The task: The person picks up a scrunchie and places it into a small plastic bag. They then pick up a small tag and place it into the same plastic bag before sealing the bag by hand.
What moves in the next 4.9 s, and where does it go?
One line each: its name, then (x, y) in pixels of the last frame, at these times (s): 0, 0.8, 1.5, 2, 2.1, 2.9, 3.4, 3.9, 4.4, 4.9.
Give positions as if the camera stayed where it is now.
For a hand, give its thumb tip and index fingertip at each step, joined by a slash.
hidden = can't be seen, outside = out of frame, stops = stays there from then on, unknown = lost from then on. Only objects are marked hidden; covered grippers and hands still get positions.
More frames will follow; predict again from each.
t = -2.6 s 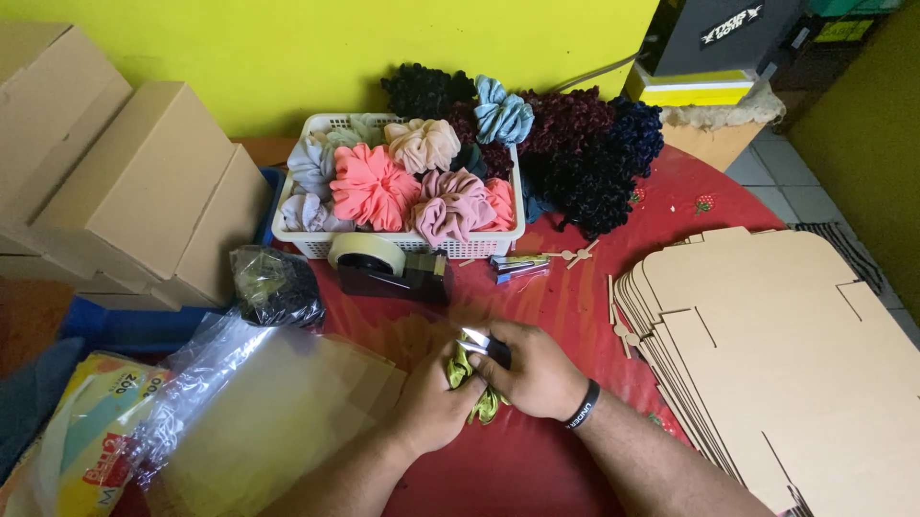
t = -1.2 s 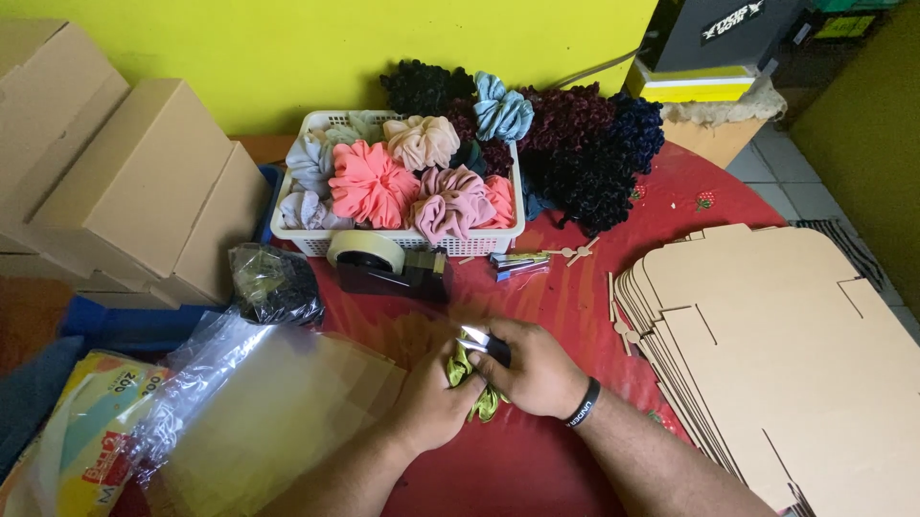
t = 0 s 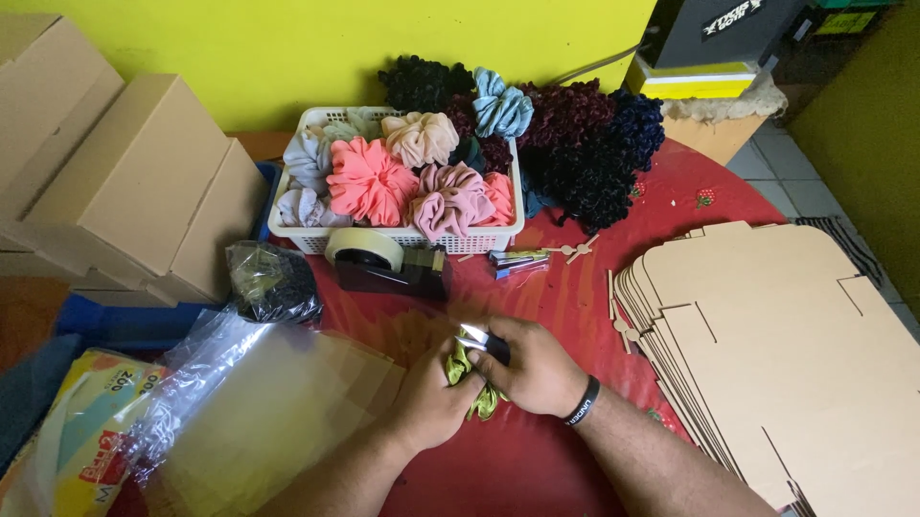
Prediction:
olive green satin scrunchie: (474, 381) (474, 382) (473, 378) (474, 373) (474, 367) (463, 354) (467, 361) (474, 379) (456, 356) (466, 338)
black and silver thread snips: (484, 340) (483, 340) (486, 344) (494, 335) (500, 318) (503, 312) (502, 316) (494, 334) (503, 331) (495, 358)
left hand: (481, 369)/(481, 365) (479, 372)/(482, 361) (480, 371)/(487, 351) (481, 368)/(483, 347) (478, 359)/(478, 351) (459, 342)/(467, 337) (462, 347)/(467, 330) (475, 359)/(479, 336) (448, 343)/(463, 323) (485, 368)/(474, 332)
right hand: (470, 355)/(475, 347) (471, 354)/(475, 348) (469, 354)/(472, 347) (479, 341)/(477, 342) (493, 325)/(492, 331) (507, 321)/(490, 336) (502, 317)/(495, 345) (482, 334)/(468, 315) (473, 348)/(471, 324) (473, 364)/(461, 354)

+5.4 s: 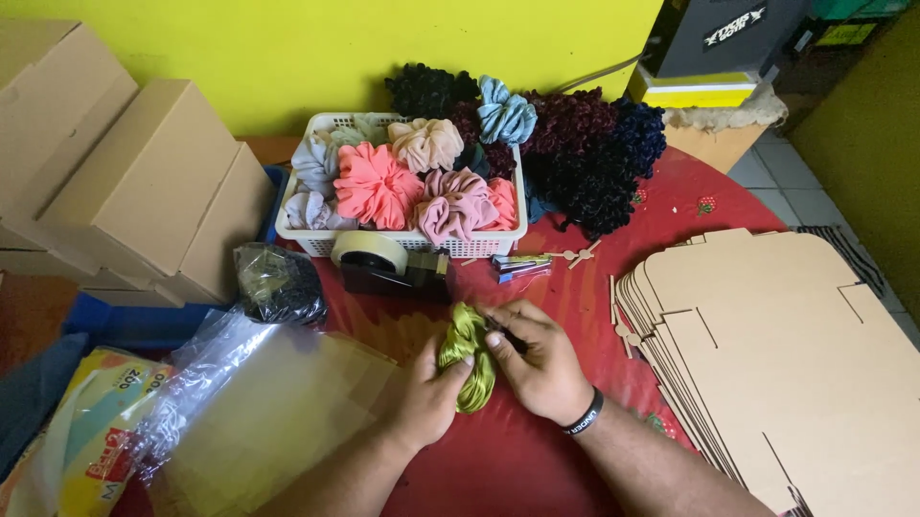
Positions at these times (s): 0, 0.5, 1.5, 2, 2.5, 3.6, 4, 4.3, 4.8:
olive green satin scrunchie: (467, 356) (463, 346) (464, 370) (450, 357) (459, 360) (450, 345) (478, 349) (463, 360) (461, 358)
black and silver thread snips: (506, 336) (520, 319) (508, 334) (502, 350) (510, 335) (495, 358) (510, 341) (499, 322) (513, 308)
left hand: (470, 357)/(472, 336) (457, 348)/(460, 353) (471, 356)/(472, 343) (440, 336)/(459, 326) (444, 342)/(460, 339) (422, 332)/(466, 320) (492, 380)/(477, 339) (459, 351)/(462, 349) (470, 351)/(467, 334)
right hand: (488, 335)/(478, 310) (508, 314)/(496, 304) (490, 331)/(479, 306) (478, 352)/(462, 331) (486, 336)/(479, 315) (474, 363)/(471, 364) (477, 347)/(473, 356) (504, 334)/(481, 294) (508, 310)/(498, 305)

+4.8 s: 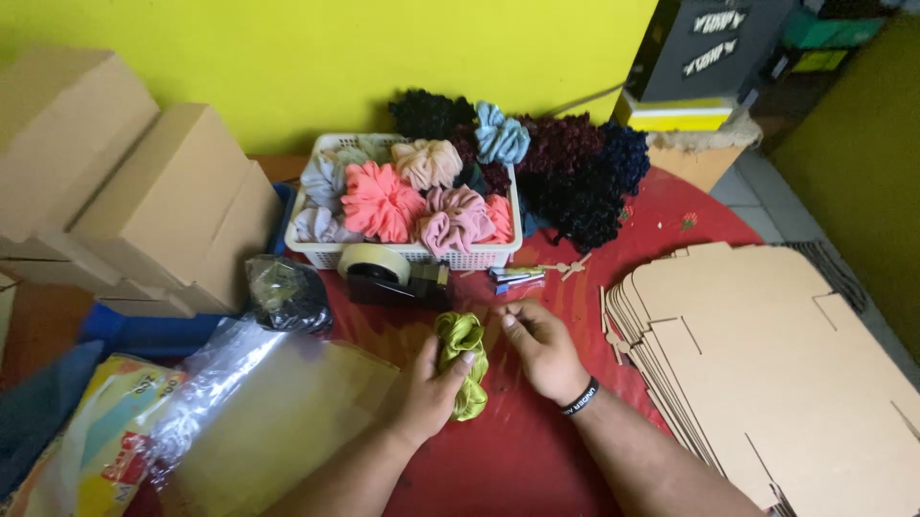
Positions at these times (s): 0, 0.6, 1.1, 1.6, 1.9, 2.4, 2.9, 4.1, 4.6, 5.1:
olive green satin scrunchie: (461, 363) (480, 369) (508, 406) (490, 406) (490, 406) (490, 406) (490, 406) (487, 374) (478, 363) (474, 375)
black and silver thread snips: (510, 316) (519, 339) (559, 376) (562, 377) (563, 378) hidden hidden (532, 355) (539, 312) (515, 339)
clear plastic bag: hidden hidden hidden hidden outside outside (361, 417) hidden hidden hidden
left hand: (470, 355)/(466, 340) (466, 355)/(464, 359) (480, 370)/(482, 353) outside outside unknown
right hand: (505, 317)/(496, 313) (496, 350)/(494, 345) (532, 378)/(530, 379) (533, 378)/(531, 369) (533, 384)/(534, 368) outside/(442, 505) (450, 456)/(454, 458) (505, 359)/(502, 373) (533, 311)/(520, 297) (492, 338)/(484, 326)

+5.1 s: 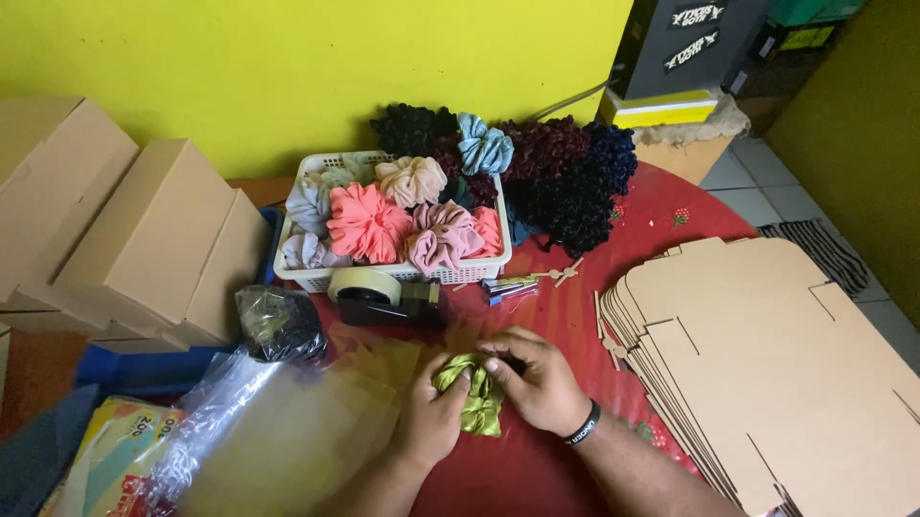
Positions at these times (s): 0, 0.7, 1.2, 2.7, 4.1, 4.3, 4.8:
olive green satin scrunchie: (473, 393) (477, 408) (478, 411) (445, 374) (485, 407) (481, 403) (475, 406)
black and silver thread snips: (509, 360) (516, 364) (512, 368) (505, 353) (546, 339) (513, 355) (505, 374)
left hand: (466, 373)/(470, 363) (474, 380)/(477, 376) (479, 384)/(483, 386) (416, 358)/(431, 346) (481, 391)/(481, 402) (481, 386)/(477, 401) (475, 385)/(479, 390)
right hand: (486, 361)/(478, 348) (487, 361)/(485, 364) (483, 366)/(482, 370) (495, 360)/(490, 355) (520, 339)/(511, 339) (514, 359)/(486, 333) (490, 380)/(476, 347)

